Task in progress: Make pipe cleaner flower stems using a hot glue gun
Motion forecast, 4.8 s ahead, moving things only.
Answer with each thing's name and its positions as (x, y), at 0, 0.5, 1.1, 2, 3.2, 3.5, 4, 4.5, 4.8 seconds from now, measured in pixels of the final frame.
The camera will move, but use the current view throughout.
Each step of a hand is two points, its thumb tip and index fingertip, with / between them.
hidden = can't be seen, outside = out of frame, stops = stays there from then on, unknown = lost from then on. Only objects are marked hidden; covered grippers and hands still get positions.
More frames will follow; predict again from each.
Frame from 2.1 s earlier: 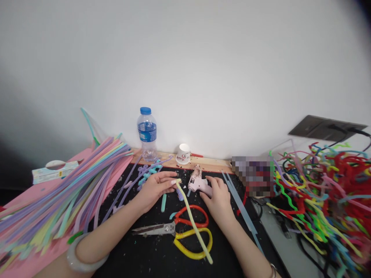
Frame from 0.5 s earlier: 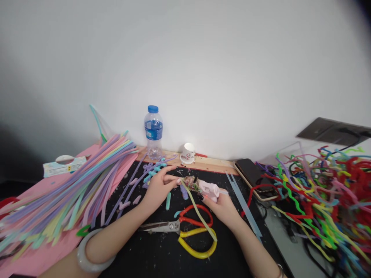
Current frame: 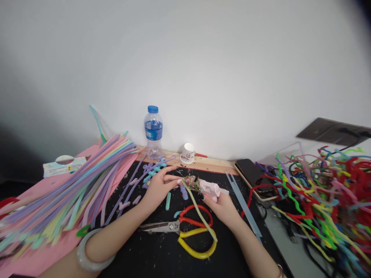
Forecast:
pale yellow pipe cleaner: (197, 210) (197, 210) (197, 209) (196, 209) (195, 211) (190, 220) (221, 213) (226, 203) (224, 204)
left hand: (181, 180)/(177, 168) (183, 182)/(178, 169) (182, 182)/(177, 170) (182, 182)/(177, 170) (182, 183)/(177, 170) (185, 185)/(182, 173) (186, 187)/(185, 176) (193, 199)/(193, 211) (196, 206)/(192, 220)
right hand: (203, 195)/(197, 189) (203, 195)/(197, 189) (203, 195)/(197, 188) (203, 196)/(200, 194) (211, 189)/(212, 176) (198, 199)/(194, 192) (201, 197)/(195, 200) (208, 194)/(210, 218) (203, 197)/(203, 219)

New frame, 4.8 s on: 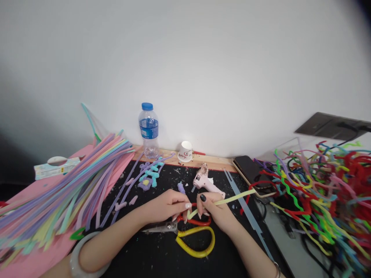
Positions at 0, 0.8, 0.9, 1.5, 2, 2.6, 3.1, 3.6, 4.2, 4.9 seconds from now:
pale yellow pipe cleaner: (221, 202) (215, 192) (214, 191) (218, 195) (213, 207) (209, 210) (216, 207) (217, 205) (218, 206) (218, 198)
left hand: (193, 205)/(189, 219) (189, 204)/(184, 210) (189, 205)/(184, 211) (185, 192)/(181, 201) (183, 186)/(179, 193) (186, 185)/(180, 194) (185, 187)/(186, 193) (186, 197)/(190, 190) (187, 198)/(186, 197) (187, 199)/(187, 200)
right hand: (201, 196)/(200, 218) (201, 188)/(205, 197) (201, 188)/(205, 195) (199, 192)/(199, 193) (196, 201)/(192, 204) (194, 203)/(191, 204) (194, 198)/(192, 200) (197, 196)/(193, 198) (196, 198)/(193, 202) (197, 196)/(196, 202)

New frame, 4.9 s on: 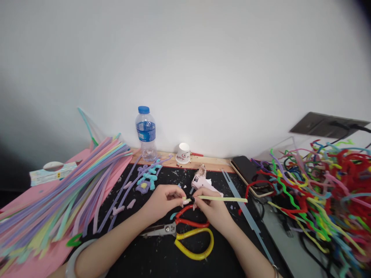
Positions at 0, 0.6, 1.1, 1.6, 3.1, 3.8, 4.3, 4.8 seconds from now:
pale yellow pipe cleaner: (216, 198) (217, 197) (217, 193) (215, 194) (215, 196) (216, 200) (216, 208) (217, 205)

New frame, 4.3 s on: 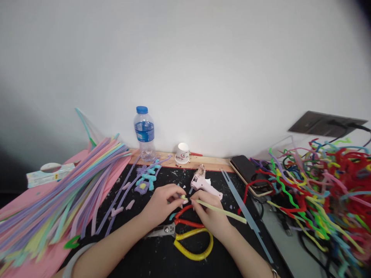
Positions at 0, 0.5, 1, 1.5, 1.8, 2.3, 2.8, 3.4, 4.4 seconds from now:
pink hot glue gun: (201, 182) (201, 182) (201, 182) (201, 182) (201, 182) (201, 182) (201, 182) (201, 182) (207, 175)
pale yellow pipe cleaner: (215, 208) (216, 205) (217, 204) (214, 213) (208, 228) (191, 236) (173, 233) (172, 232) (167, 220)
left hand: (184, 199)/(185, 198) (186, 201)/(186, 204) (187, 202)/(186, 204) (184, 192)/(185, 199) (185, 195)/(185, 200) (184, 195)/(187, 198) (184, 194)/(187, 196) (183, 194)/(187, 198) (176, 187)/(181, 189)
right hand: (193, 200)/(192, 208) (194, 198)/(194, 207) (194, 198)/(195, 208) (196, 198)/(192, 200) (193, 201)/(188, 204) (190, 207)/(184, 210) (188, 206)/(183, 206) (189, 207)/(183, 205) (208, 184)/(207, 178)

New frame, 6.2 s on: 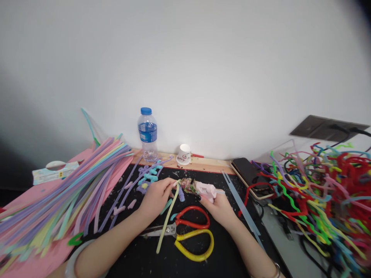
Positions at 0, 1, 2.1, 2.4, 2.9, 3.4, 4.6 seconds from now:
pink hot glue gun: (202, 189) (203, 189) (202, 180) stops
pale yellow pipe cleaner: (168, 217) (168, 217) (169, 218) (172, 222) (209, 212) (210, 191) (209, 189)
left hand: (173, 183)/(178, 187) (172, 184)/(178, 185) (175, 184)/(179, 188) (178, 187)/(182, 191) (180, 197)/(185, 201) (183, 203)/(189, 206) (186, 205)/(185, 212)
right hand: (199, 196)/(199, 202) (200, 195)/(197, 199) (207, 190)/(207, 177) (194, 202)/(186, 190) (194, 200)/(189, 201) (196, 195)/(194, 199) (196, 197)/(197, 205)

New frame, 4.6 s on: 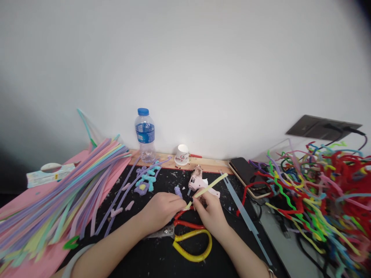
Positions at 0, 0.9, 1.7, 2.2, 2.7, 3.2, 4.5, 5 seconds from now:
pale yellow pipe cleaner: (206, 189) (199, 232) (190, 235) (203, 234) (215, 199) (215, 199) (213, 203) (208, 191)
left hand: (184, 205)/(183, 213) (184, 194)/(184, 204) (182, 194)/(176, 206) (183, 197)/(179, 207) (186, 203)/(181, 215) (186, 206)/(187, 212) (184, 204)/(186, 211) (186, 208)/(187, 211)
right hand: (194, 197)/(195, 205) (193, 205)/(186, 209) (189, 207)/(183, 212) (192, 208)/(188, 212) (194, 202)/(193, 209) stops

